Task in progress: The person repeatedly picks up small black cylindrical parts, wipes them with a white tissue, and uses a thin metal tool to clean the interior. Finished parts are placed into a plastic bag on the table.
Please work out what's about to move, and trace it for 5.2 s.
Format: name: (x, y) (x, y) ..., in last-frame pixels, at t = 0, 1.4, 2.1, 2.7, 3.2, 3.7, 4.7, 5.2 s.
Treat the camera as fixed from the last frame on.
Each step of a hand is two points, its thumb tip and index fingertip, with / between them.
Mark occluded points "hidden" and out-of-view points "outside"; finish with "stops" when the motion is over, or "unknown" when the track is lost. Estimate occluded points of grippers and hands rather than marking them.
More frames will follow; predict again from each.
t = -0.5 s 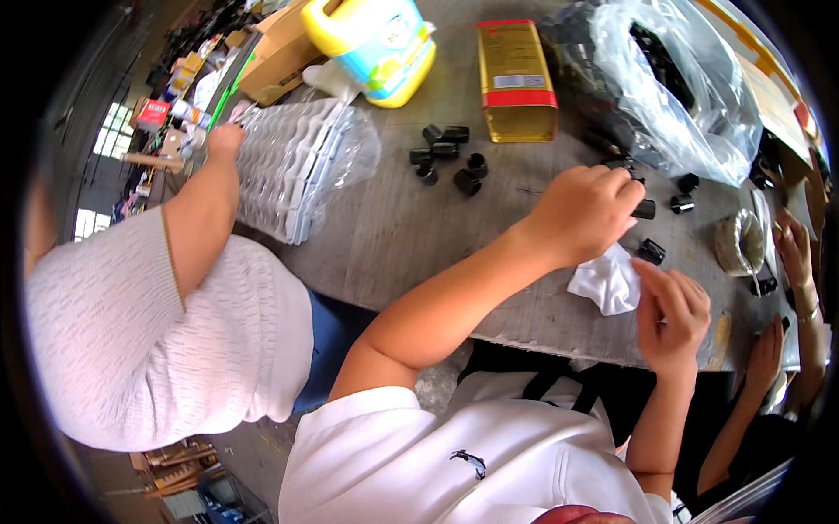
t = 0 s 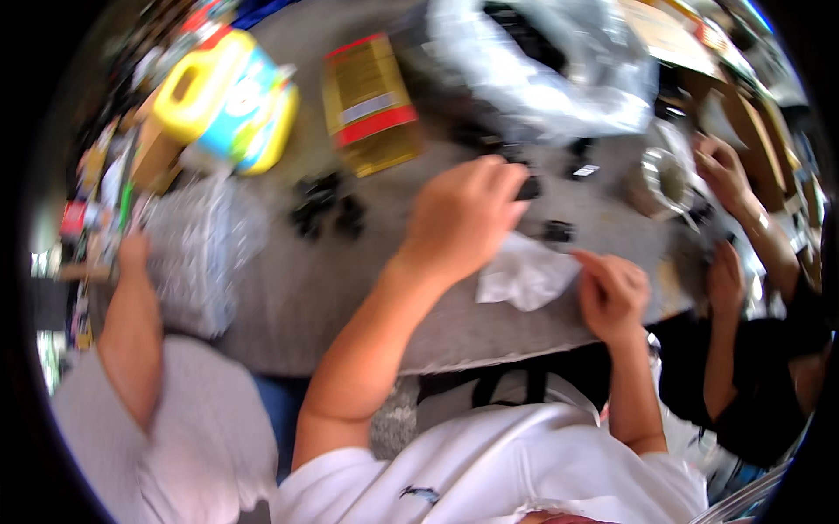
black cylindrical part: (526, 187) (581, 193) (587, 199) (590, 196) (600, 208) (602, 210) (596, 214) (612, 217)
thin metal tool: hidden (687, 192) (684, 189) (688, 193) (647, 234) (642, 228) (634, 231) (649, 226)
left hand: (519, 206)/(521, 179) (583, 216)/(570, 182) (588, 224)/(575, 188) (590, 216)/(582, 193) (591, 208)/(596, 210) (591, 208)/(599, 212) (594, 239)/(590, 204) (603, 237)/(618, 224)
right hand: (589, 274)/(581, 254) (698, 206)/(704, 204) (696, 199)/(702, 206) (699, 205)/(696, 213) (657, 247)/(671, 244) (652, 244)/(666, 241) (643, 249)/(653, 246) (660, 245)/(663, 250)

